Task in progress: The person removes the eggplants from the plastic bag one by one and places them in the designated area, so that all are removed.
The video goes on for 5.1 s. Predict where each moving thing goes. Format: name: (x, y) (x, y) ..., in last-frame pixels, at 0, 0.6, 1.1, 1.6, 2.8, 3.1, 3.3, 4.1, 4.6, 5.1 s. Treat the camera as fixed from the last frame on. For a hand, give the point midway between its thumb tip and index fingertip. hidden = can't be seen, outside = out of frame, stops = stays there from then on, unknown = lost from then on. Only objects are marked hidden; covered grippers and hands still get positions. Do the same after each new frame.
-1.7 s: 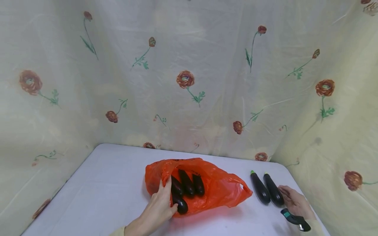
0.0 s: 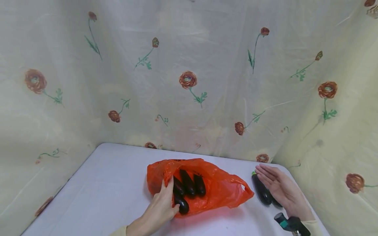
right hand: (264, 161) (241, 162) (221, 169) (209, 174) (206, 169) (207, 169) (206, 169) (202, 173) (202, 174) (204, 173)

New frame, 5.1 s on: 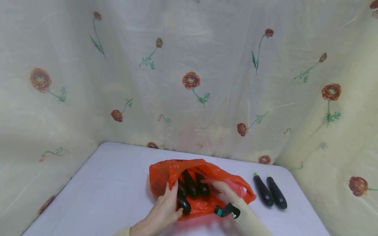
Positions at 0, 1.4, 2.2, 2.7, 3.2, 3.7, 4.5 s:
dark purple eggplant: (202, 185) (203, 192) (210, 195) (216, 194) (233, 188) (248, 182) (277, 180)
right hand: (206, 173) (208, 184) (214, 186) (221, 185) (234, 181) (249, 175) (277, 175)

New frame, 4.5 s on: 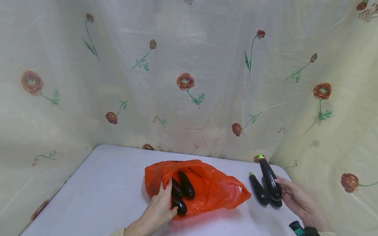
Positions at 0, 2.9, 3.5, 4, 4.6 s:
dark purple eggplant: (270, 178) hidden (286, 193) stops

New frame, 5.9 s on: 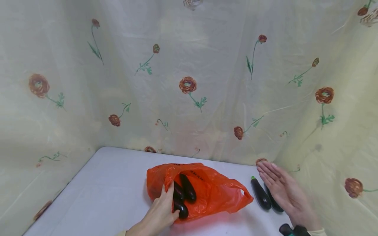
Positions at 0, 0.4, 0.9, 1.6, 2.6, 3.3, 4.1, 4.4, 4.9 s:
right hand: (268, 159) (254, 162) (234, 167) (212, 171) (200, 171) (197, 172) (192, 175) stops

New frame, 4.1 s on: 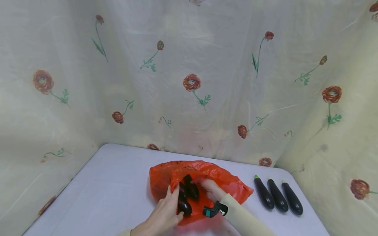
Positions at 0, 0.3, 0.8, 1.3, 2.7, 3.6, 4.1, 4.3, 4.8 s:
dark purple eggplant: (192, 188) (192, 188) (192, 188) (193, 187) (201, 196) (218, 197) (241, 189) (251, 188) (272, 191)
right hand: (195, 174) (194, 176) (194, 176) (198, 176) (207, 188) (226, 189) (247, 183) (256, 182) (278, 187)

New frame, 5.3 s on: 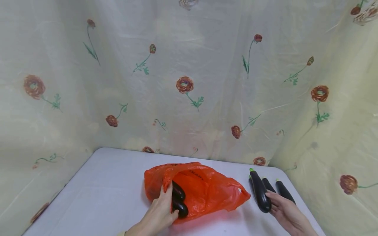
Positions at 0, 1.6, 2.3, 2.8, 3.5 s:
dark purple eggplant: (260, 190) hidden (241, 188) stops
left hand: (182, 190) (179, 187) stops

